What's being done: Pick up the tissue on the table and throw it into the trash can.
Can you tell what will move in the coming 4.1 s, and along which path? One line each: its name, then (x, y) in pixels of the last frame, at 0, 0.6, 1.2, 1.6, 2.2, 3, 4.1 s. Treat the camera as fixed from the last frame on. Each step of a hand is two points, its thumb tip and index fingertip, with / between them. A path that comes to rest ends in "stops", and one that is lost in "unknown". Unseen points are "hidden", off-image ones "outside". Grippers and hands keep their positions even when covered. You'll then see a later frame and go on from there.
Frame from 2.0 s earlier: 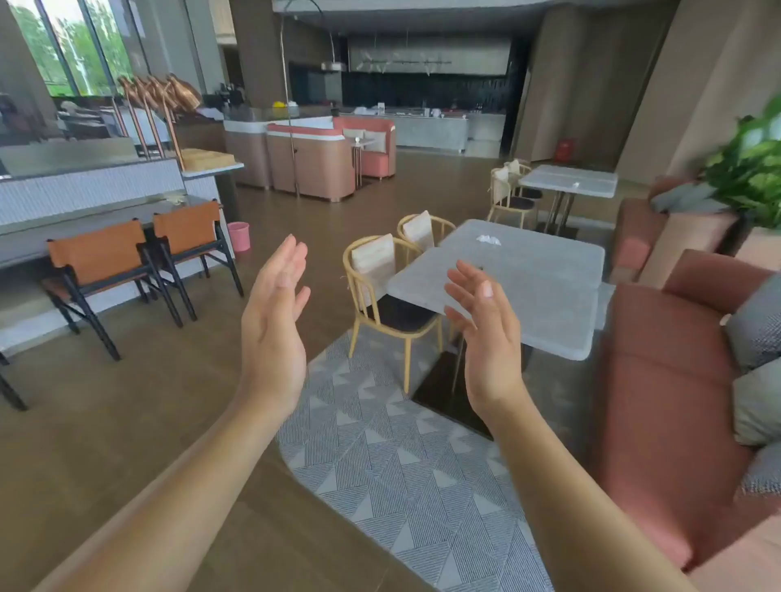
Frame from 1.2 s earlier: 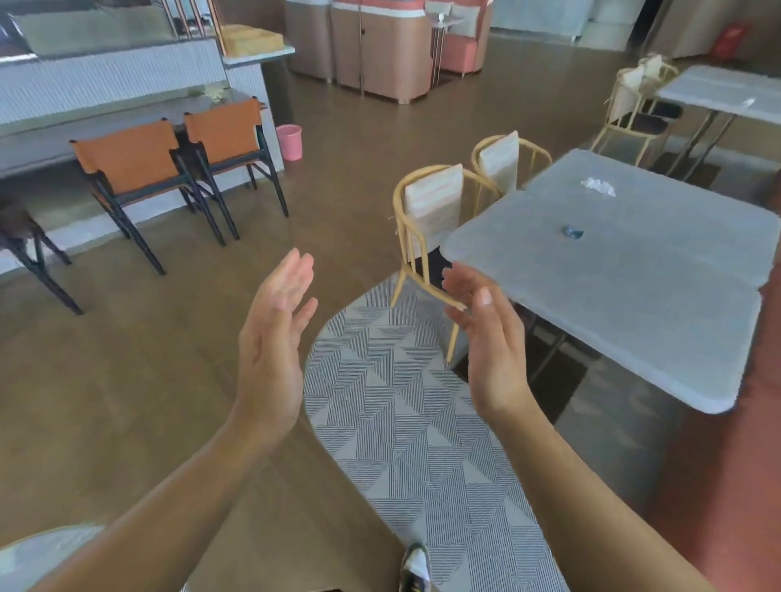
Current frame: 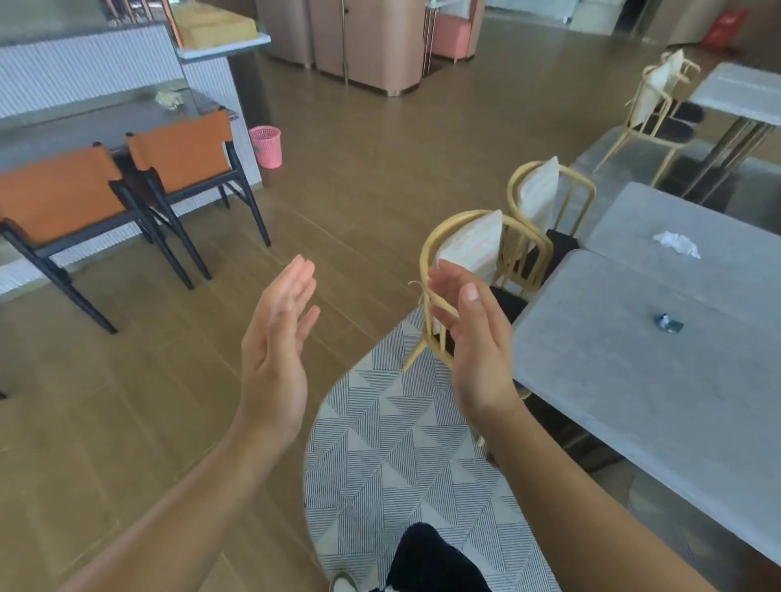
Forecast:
left hand: (284, 292)/(301, 255) (350, 120)/(356, 105) (352, 61)/(357, 53) (339, 29)/(347, 23) (387, 19)/(396, 14) (490, 9)/(499, 2) (627, 13)/(637, 14)
right hand: (466, 284)/(437, 266) (445, 121)/(430, 120) (430, 66)/(421, 70) (407, 38)/(401, 40) (445, 31)/(440, 31) (536, 21)/(533, 25) (659, 27)/(660, 25)

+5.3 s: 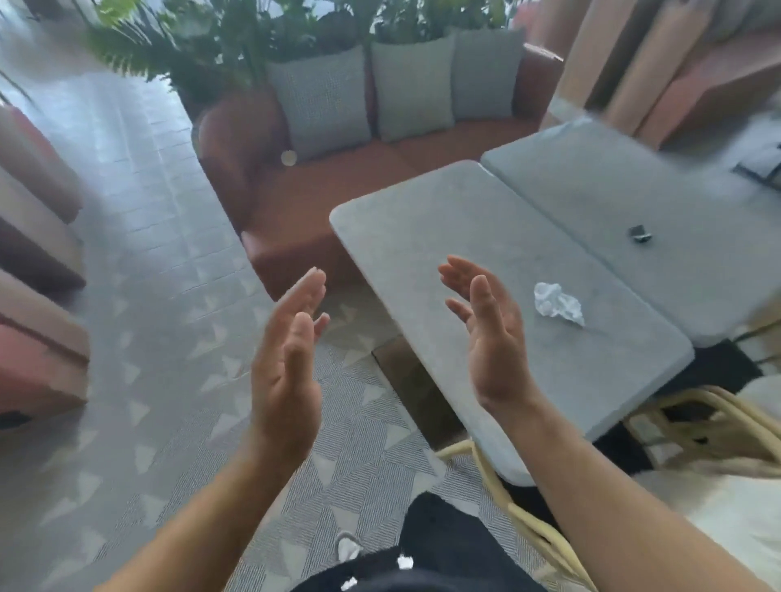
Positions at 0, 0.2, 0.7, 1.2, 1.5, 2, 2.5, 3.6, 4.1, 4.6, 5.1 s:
crumpled white tissue: (558, 303) (558, 303) (558, 303) (558, 303) (558, 303) (546, 301) (591, 297) outside hidden hidden hidden
left hand: (302, 309)/(320, 269) (390, 255)/(409, 228) (514, 180)/(529, 172) (556, 208)/(567, 209) (555, 239)/(566, 238) (536, 243)/(545, 246) (567, 227)/(581, 231) outside unknown
right hand: (476, 274)/(447, 260) (552, 262)/(526, 248) (619, 217)/(596, 217) (623, 257)/(618, 259) (578, 275)/(597, 282) (539, 307)/(547, 304) (586, 300)/(585, 296) outside unknown

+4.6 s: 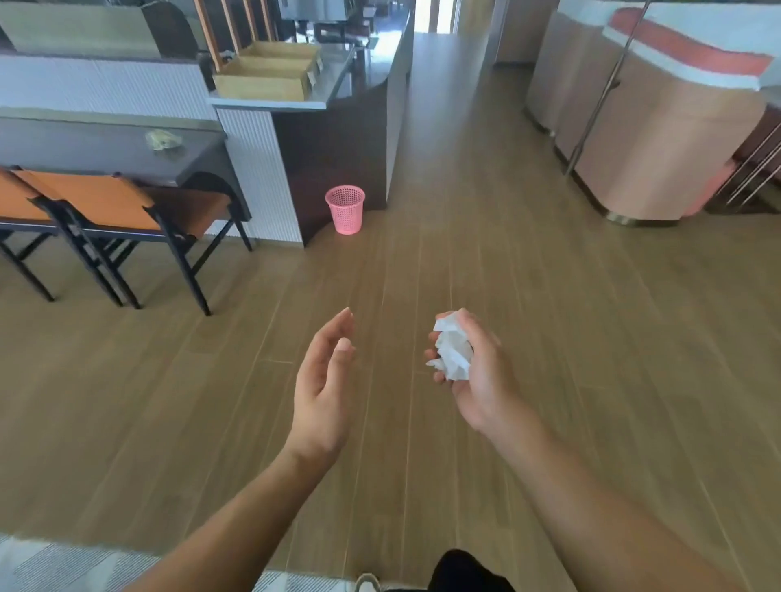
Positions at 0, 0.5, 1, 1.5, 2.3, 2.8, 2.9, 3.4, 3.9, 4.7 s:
crumpled white tissue: (453, 347) (448, 201) (431, 134) (392, 97) (381, 97) (371, 158) (371, 167) (365, 185) (351, 176) (356, 143)
left hand: (342, 339)/(350, 310) (387, 186)/(386, 180) (386, 116)/(386, 114) (356, 77)/(357, 75) (359, 87)/(355, 91) (353, 148)/(350, 152) (352, 156)/(349, 160) (346, 177)/(344, 176) (342, 174)/(341, 173) (348, 142)/(344, 145)
right hand: (449, 315)/(432, 324) (448, 180)/(435, 192) (431, 118)/(421, 129) (392, 84)/(385, 94) (378, 87)/(374, 98) (369, 150)/(367, 158) (369, 160)/(367, 166) (363, 182)/(362, 182) (357, 164)/(354, 173) (361, 136)/(357, 138)

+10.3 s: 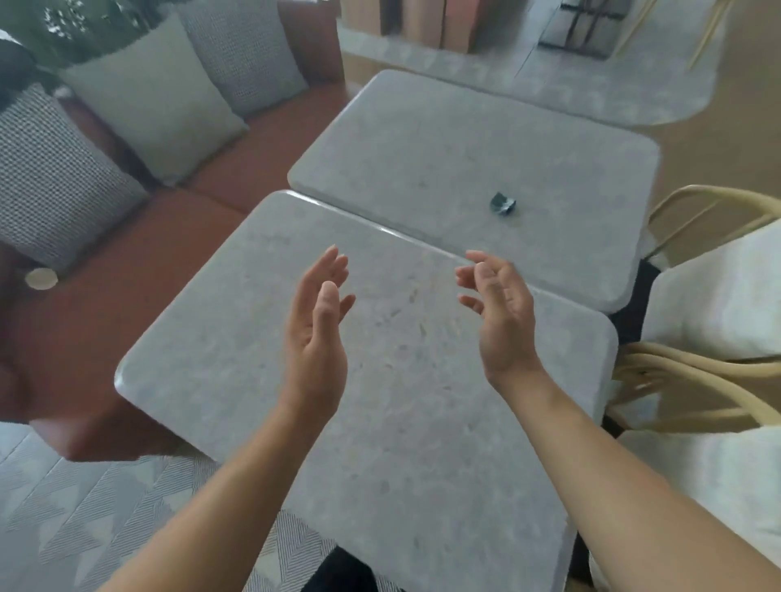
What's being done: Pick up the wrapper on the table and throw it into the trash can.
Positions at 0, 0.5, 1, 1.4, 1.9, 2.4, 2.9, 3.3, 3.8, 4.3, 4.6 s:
small dark teal wrapper: (503, 204) (503, 204) (503, 204) (493, 206) (473, 245) (466, 277) (477, 381) (519, 417) (566, 554) outside hidden
left hand: (326, 281)/(339, 249) (404, 184)/(416, 169) (426, 165)/(436, 156) (421, 166)/(430, 157) (418, 183)/(427, 173) (410, 196)/(418, 184) (436, 284)/(443, 267) (477, 365)/(485, 332) (487, 515)/(511, 457) outside unknown
right hand: (481, 265)/(467, 258) (500, 200)/(499, 198) (487, 218)/(507, 200) (480, 217)/(483, 209) (471, 250)/(476, 229) (475, 278)/(472, 273) (488, 385)/(477, 378) (522, 420)/(517, 401) (573, 540)/(573, 537) outside unknown

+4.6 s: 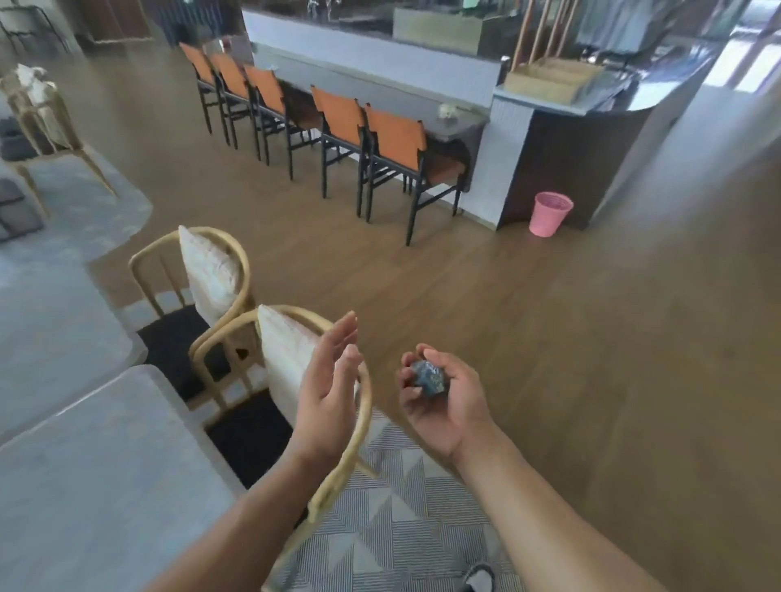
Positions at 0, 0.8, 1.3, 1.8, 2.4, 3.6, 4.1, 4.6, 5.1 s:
small dark teal wrapper: (428, 377) (628, 229) (625, 165) (662, 134) (664, 104) (613, 143) (591, 175) (576, 173) (578, 168)
left hand: (352, 343)/(355, 314) (584, 203)/(582, 195) (593, 143)/(596, 142) (638, 114)/(639, 115) (644, 90)/(645, 90) (602, 125)/(600, 128) (576, 162)/(576, 162) (567, 165)/(570, 163) (568, 159)/(567, 159)
right hand: (414, 360)/(412, 354) (620, 223)/(619, 225) (625, 165)/(622, 165) (660, 136)/(656, 137) (662, 108)/(658, 108) (610, 142)/(605, 145) (590, 172)/(582, 176) (584, 169)/(575, 177) (588, 159)/(581, 163)

